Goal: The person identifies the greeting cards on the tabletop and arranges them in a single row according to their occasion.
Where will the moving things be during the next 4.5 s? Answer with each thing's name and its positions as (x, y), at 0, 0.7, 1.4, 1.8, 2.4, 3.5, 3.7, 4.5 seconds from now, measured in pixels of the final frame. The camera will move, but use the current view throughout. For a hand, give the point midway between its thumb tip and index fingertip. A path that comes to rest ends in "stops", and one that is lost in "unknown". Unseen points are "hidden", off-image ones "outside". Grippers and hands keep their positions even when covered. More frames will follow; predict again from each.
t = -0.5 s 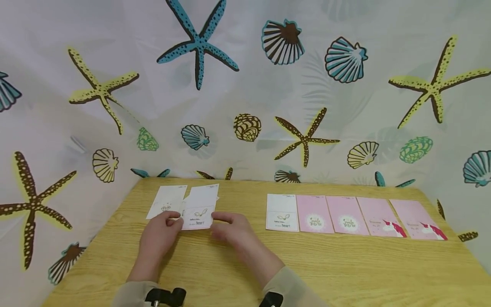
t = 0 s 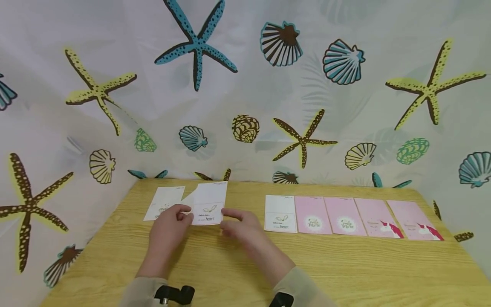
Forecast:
white card with heart lettering: (209, 204) (234, 197) (248, 203) (249, 207) (248, 210) stops
left hand: (185, 207) (209, 199) (222, 205) (222, 208) (222, 208) (225, 211) (224, 208) (187, 199)
right hand: (210, 211) (235, 205) (249, 209) (248, 211) (247, 212) (243, 216) (243, 215) (224, 208)

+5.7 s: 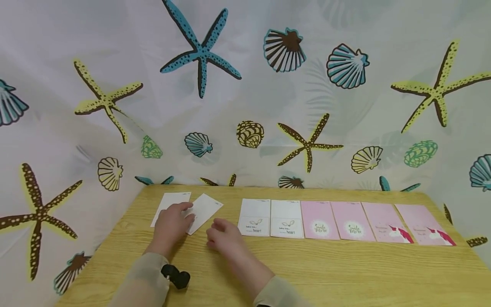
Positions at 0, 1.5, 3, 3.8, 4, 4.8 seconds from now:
white card with gold diamond: (199, 213) (198, 217) (197, 216) (213, 203) (216, 203) (222, 211)
left hand: (186, 205) (180, 214) (175, 210) (190, 201) (194, 200) (201, 210)
right hand: (202, 216) (199, 217) (204, 216) (218, 211) (220, 211) (222, 215)

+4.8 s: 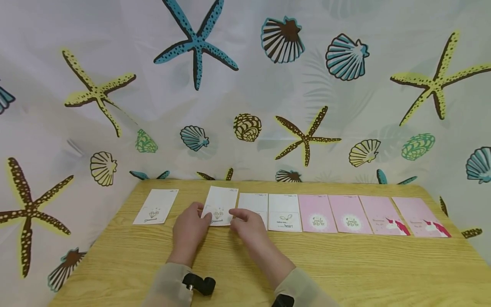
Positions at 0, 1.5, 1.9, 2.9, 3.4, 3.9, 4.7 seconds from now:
left hand: (198, 206) (198, 207) (198, 208) (177, 199) (152, 196) (141, 200) (140, 207)
right hand: (219, 210) (213, 214) (212, 214) (202, 213) (190, 214) (185, 217) (185, 220)

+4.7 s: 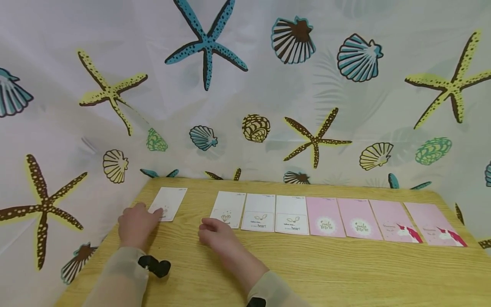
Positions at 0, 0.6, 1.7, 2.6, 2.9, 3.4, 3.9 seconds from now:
white card with gold diamond: (166, 205) (166, 205) (168, 203) (191, 200) (195, 203) stops
left hand: (149, 205) (151, 208) (146, 204) (169, 201) (172, 202) stops

